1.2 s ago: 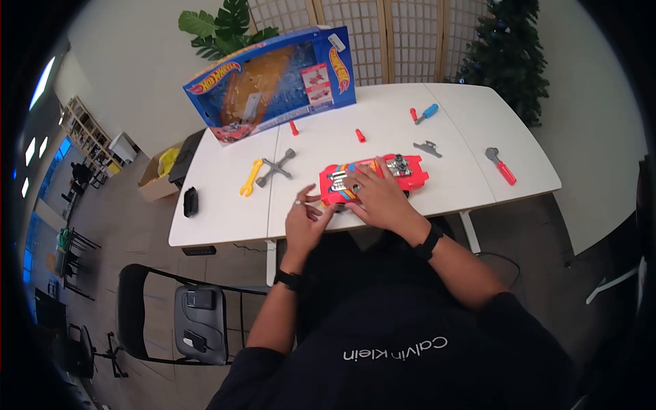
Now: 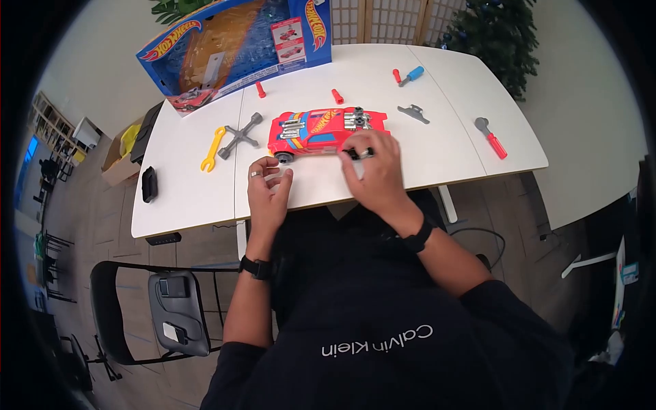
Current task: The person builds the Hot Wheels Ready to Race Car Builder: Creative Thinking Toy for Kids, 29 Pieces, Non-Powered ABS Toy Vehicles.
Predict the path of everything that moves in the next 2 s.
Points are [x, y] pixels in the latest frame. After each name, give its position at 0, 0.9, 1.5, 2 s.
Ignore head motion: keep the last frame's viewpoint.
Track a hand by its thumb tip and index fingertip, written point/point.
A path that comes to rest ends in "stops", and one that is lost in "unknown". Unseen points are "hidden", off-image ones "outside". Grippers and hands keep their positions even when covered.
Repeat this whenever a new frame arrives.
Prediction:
left hand: [287, 167]/[275, 157] [318, 158]/[307, 164] [366, 140]/[346, 114] [368, 145]/[345, 114]
right hand: [345, 154]/[349, 147] [392, 127]/[399, 124] [388, 127]/[395, 126] [386, 121]/[394, 122]

